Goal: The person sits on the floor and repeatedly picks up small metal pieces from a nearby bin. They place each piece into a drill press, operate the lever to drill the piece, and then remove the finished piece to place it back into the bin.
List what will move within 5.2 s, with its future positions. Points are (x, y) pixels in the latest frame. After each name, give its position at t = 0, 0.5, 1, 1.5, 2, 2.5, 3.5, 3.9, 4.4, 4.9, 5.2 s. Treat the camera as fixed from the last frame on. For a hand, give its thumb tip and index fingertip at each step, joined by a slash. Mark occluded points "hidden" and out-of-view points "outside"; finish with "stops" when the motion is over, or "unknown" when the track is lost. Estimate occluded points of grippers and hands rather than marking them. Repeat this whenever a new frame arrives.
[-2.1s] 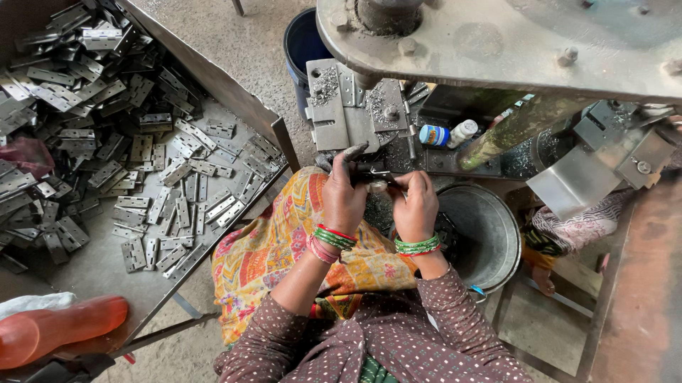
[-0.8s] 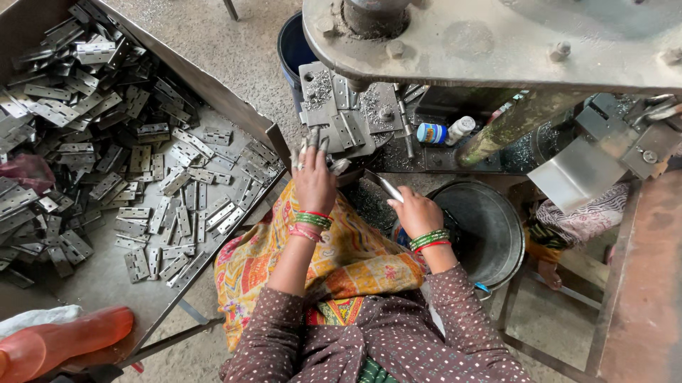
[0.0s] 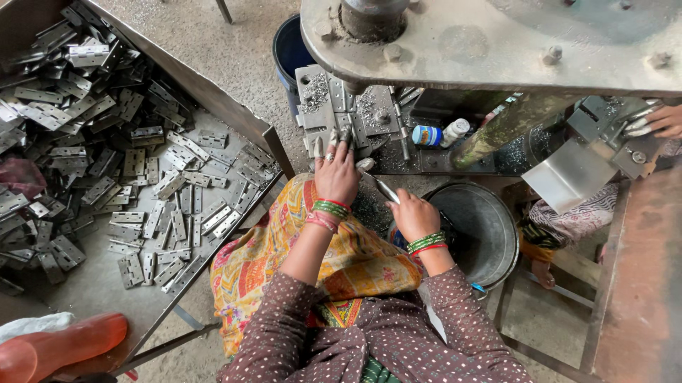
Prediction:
drill press lever handle: (388, 191) (387, 191) (383, 206) (383, 209) (385, 200) (389, 196) (385, 192) (384, 193) (383, 192) (385, 191) (386, 197)
steel hinge: (344, 128) (340, 119) (343, 114) (337, 104) (338, 99) (336, 95) (365, 149) (336, 125) (343, 130) (342, 118) (343, 118)
left hand: (353, 164)/(349, 145) (347, 152)/(344, 136) (347, 150)/(345, 141) (344, 134)/(341, 133) (342, 134)/(341, 129) (341, 124)/(342, 126) (354, 163)/(355, 154) (342, 140)/(342, 128) (355, 157)/(348, 138) (352, 140)/(346, 131) (352, 144)/(347, 137)
right hand: (389, 203)/(400, 199) (389, 203)/(401, 198) (388, 234)/(396, 204) (389, 229)/(397, 203) (393, 224)/(402, 205) (388, 222)/(401, 204) (393, 210)/(401, 202) (394, 207)/(399, 198) (401, 208)/(401, 197) (396, 208)/(404, 203) (396, 216)/(404, 205)

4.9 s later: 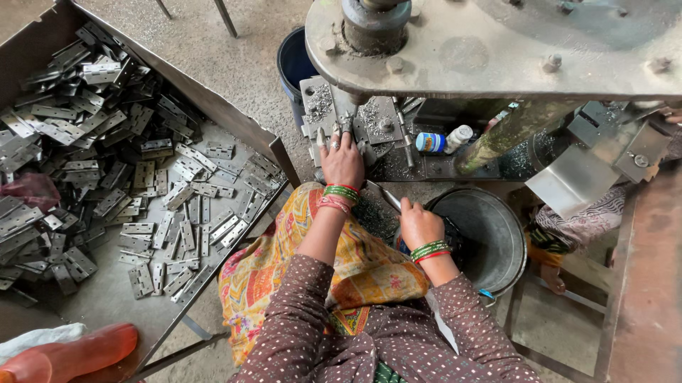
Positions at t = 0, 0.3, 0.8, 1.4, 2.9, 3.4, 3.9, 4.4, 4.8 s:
drill press lever handle: (390, 198) (391, 204) (392, 208) (390, 210) (419, 181) stops
steel hinge: (346, 127) (347, 127) (345, 120) (340, 109) hidden hidden hidden hidden hidden
left hand: (356, 148)/(350, 139) (356, 152)/(351, 145) (351, 146)/(351, 143) (346, 136)/(346, 137) (201, 228)/(194, 221) (202, 216)/(200, 216) (192, 227)/(180, 219) (202, 223)/(199, 218) (221, 225)/(199, 218)
right hand: (401, 215)/(409, 209) (402, 222)/(409, 211) (396, 231)/(406, 210) (391, 240)/(404, 212) (439, 200)/(445, 180) (443, 201)/(448, 179) (441, 202)/(447, 180) stops

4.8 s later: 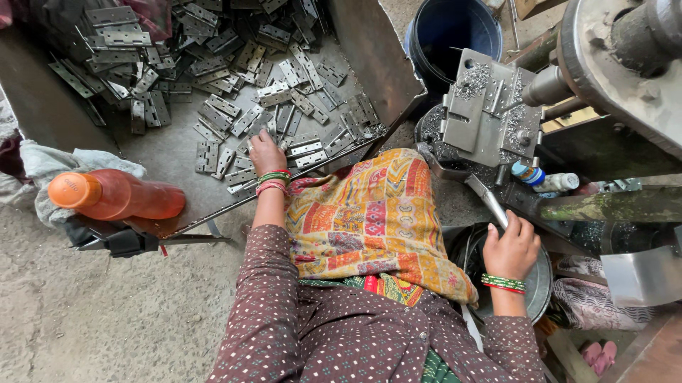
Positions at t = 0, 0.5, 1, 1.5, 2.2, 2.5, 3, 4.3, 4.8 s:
drill press lever handle: (489, 202) (482, 200) (468, 201) (465, 201) (454, 188) (454, 188) hidden (460, 201) (439, 215)
steel hinge: (259, 129) (263, 136) (437, 109) (429, 129) (422, 128) (422, 127) (453, 174) (443, 115) (443, 115)
left hand: (279, 145)/(263, 128) (258, 143)/(251, 128) (421, 128)/(435, 113) (408, 144)/(421, 124) (404, 128)/(415, 115) (402, 129)/(414, 112) (443, 168)/(446, 151) (438, 143)/(435, 135) (443, 144)/(440, 135)
right hand: (491, 227)/(509, 212) (481, 226)/(499, 211) (460, 224)/(477, 210) (450, 224)/(471, 207) (434, 195)/(442, 182) (436, 181)/(446, 167) (455, 182)/(452, 174) (450, 208)/(459, 207) (432, 238)/(445, 227)

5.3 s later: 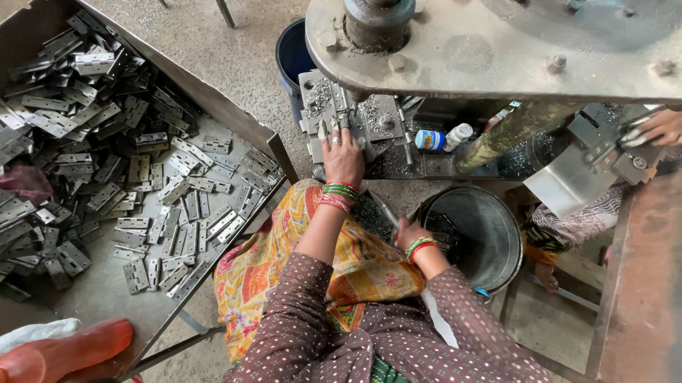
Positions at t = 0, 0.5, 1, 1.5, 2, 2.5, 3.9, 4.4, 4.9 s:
drill press lever handle: (386, 211) (392, 201) (388, 208) (386, 207) (384, 210) (387, 195) (388, 197) (389, 195) (386, 208)
steel hinge: (343, 121) (340, 110) (341, 113) (337, 102) (337, 99) (340, 123) (344, 144) (345, 127) (344, 123)
left hand: (354, 145)/(349, 139) (352, 136)/(348, 131) (352, 142)/(348, 139) (345, 130)/(343, 127) (346, 124)/(343, 126) (353, 144)/(345, 147) (357, 170)/(346, 147) (350, 146)/(347, 143) (351, 142)/(348, 139)
right hand: (394, 230)/(405, 211) (395, 228)/(405, 212) (390, 240)/(404, 216) (397, 225)/(408, 199) (390, 231)/(399, 202) (390, 210)/(400, 196) (391, 210)/(401, 202) (395, 212)/(404, 204) (396, 228)/(407, 205)

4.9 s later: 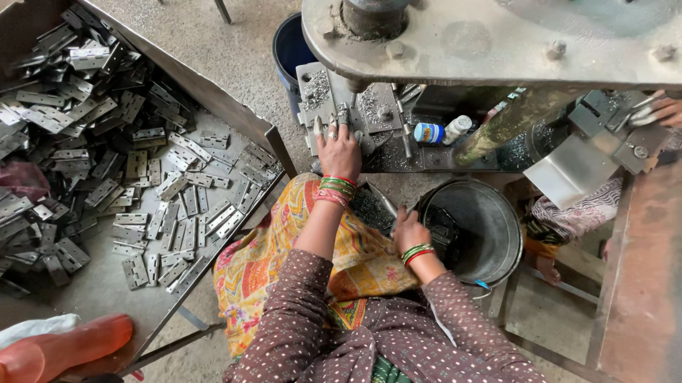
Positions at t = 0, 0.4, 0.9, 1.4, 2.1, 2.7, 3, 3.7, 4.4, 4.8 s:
drill press lever handle: (386, 202) (386, 206) (390, 196) (391, 201) (415, 193) (424, 170) (429, 171) (436, 176) (417, 190) (401, 193)
steel hinge: (343, 117) (343, 114) (341, 107) (340, 105) (330, 152) (174, 213) hidden hidden hidden hidden
steel hinge: (170, 186) (170, 186) (170, 186) (170, 186) (170, 186) (170, 186) (170, 186) (170, 186) (174, 172) (242, 155)
left hand: (350, 137)/(347, 134) (350, 138)/(348, 136) (348, 127)/(345, 124) (348, 132)/(348, 133) (332, 167)/(327, 155) (187, 212)/(175, 198) (177, 194)/(172, 182) (200, 167)/(201, 167) (192, 168)/(193, 169) (260, 162)/(246, 149)
right hand: (396, 223)/(406, 200) (388, 235)/(403, 204) (390, 226)/(403, 204) (389, 233)/(404, 202) (414, 215)/(425, 193) (436, 192)/(443, 172) (444, 193)/(450, 174) (449, 196)/(455, 182) (428, 208)/(432, 193) (412, 213)/(417, 199)

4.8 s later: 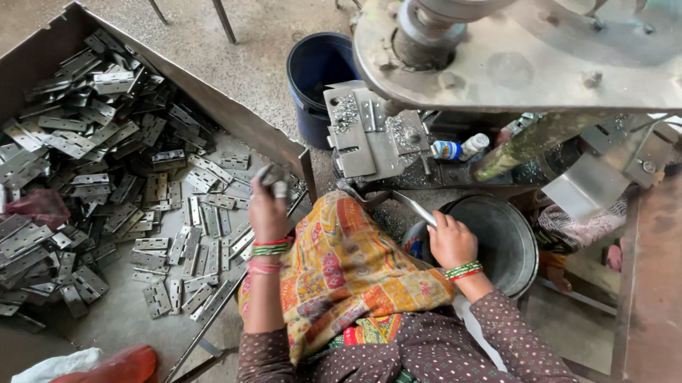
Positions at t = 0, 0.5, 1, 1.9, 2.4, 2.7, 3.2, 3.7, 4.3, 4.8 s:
drill press lever handle: (418, 209) (404, 212) (405, 210) (405, 214) (400, 224) (405, 217) (402, 224) (399, 224) (404, 211) (405, 211)
steel hinge: (271, 177) (362, 152) (360, 138) (365, 140) (363, 133) (361, 131) (359, 121) (354, 115) (387, 174) (364, 150)
left hand: (280, 182)/(266, 170) (360, 178)/(356, 162) (364, 161)/(360, 162) (369, 163)/(364, 163) (367, 164)/(364, 162) (366, 157)/(363, 159) (364, 149)/(359, 150) (355, 138)/(354, 140) (374, 187)/(374, 169) (362, 157)/(360, 142)
right hand: (430, 228)/(434, 214) (415, 230)/(420, 213) (414, 229)/(419, 212) (411, 246)/(423, 225) (407, 259)/(419, 225) (410, 252)/(422, 224) (404, 260)/(419, 224) (405, 256)/(415, 223) (411, 233)/(421, 218) (409, 231)/(421, 215)

